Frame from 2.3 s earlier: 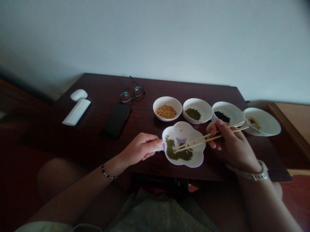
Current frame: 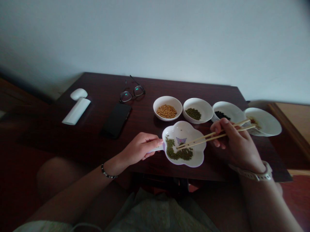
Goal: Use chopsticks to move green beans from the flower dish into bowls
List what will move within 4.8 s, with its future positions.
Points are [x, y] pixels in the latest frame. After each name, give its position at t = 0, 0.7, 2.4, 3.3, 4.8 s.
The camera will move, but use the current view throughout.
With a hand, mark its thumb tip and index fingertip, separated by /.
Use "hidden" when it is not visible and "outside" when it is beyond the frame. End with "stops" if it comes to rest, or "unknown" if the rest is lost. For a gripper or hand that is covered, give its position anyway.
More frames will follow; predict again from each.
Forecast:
pair of wooden chopsticks: [216, 135] [223, 131] hidden [229, 123] [205, 130]
right hand: [221, 118]/[217, 133] [234, 113]/[229, 128] unknown

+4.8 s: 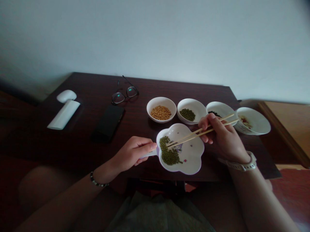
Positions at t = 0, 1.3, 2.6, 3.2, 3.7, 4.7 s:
pair of wooden chopsticks: [202, 132] [232, 118] [211, 129] [208, 130] stops
right hand: [210, 113]/[204, 129] [246, 102]/[242, 116] [219, 110]/[214, 127] [215, 112]/[210, 128] stops

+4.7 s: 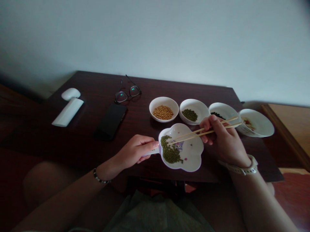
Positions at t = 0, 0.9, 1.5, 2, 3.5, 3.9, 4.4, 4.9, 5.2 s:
pair of wooden chopsticks: [204, 131] [205, 132] [211, 129] [213, 128] [208, 128] [209, 128] [208, 129] [208, 129] [211, 128]
right hand: [212, 115]/[206, 130] [212, 115]/[207, 130] [216, 112]/[211, 126] [219, 111]/[215, 126] [217, 112]/[210, 127] [219, 111]/[213, 126] [216, 112]/[210, 127] [216, 112]/[210, 126] [219, 110]/[215, 125]

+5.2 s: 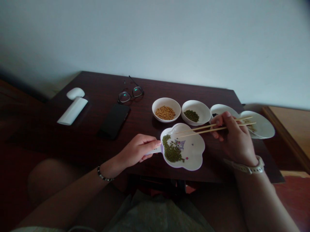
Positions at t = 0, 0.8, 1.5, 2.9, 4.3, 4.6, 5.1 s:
pair of wooden chopsticks: [215, 128] [216, 129] [224, 129] [233, 138] [243, 135] [255, 120] [255, 119]
right hand: [223, 111]/[218, 125] [221, 112]/[218, 127] [226, 113]/[224, 128] [223, 123]/[222, 140] [275, 114]/[260, 135] [277, 106]/[252, 121] [274, 105]/[251, 120]

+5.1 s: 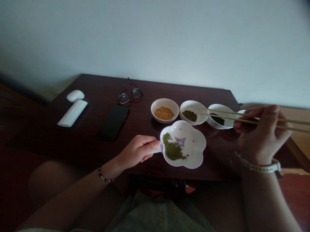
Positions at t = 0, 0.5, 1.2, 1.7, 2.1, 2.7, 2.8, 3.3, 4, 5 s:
white flower-shaped dish with handle: [183, 144] [183, 145] [182, 140] [182, 140] [183, 140] [177, 145] [176, 145] [182, 142] stops
pair of wooden chopsticks: [254, 118] [251, 121] [211, 133] [211, 133] [211, 133] [236, 119] [234, 117] [209, 132] [212, 131] [209, 132]
right hand: [271, 105]/[250, 119] [268, 106]/[257, 122] [216, 115]/[213, 131] [216, 115]/[213, 131] [216, 115]/[214, 130] [251, 105]/[246, 118] [252, 105]/[246, 117] [214, 115]/[209, 130] [218, 114]/[214, 129] [215, 115]/[211, 130]

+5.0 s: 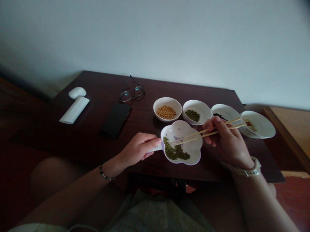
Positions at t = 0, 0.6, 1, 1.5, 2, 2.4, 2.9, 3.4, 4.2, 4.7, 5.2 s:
pair of wooden chopsticks: [208, 133] [208, 134] [210, 134] [208, 135] [210, 134] [208, 135] [208, 135] [207, 134] [238, 120] [236, 120] [220, 131]
right hand: [214, 116]/[209, 131] [212, 116]/[209, 132] [215, 116]/[212, 131] [212, 117]/[209, 132] [215, 116]/[213, 131] [212, 117]/[209, 132] [212, 117]/[209, 132] [212, 116]/[210, 132] [254, 108]/[245, 120] [253, 107]/[248, 119] [227, 113]/[224, 128]

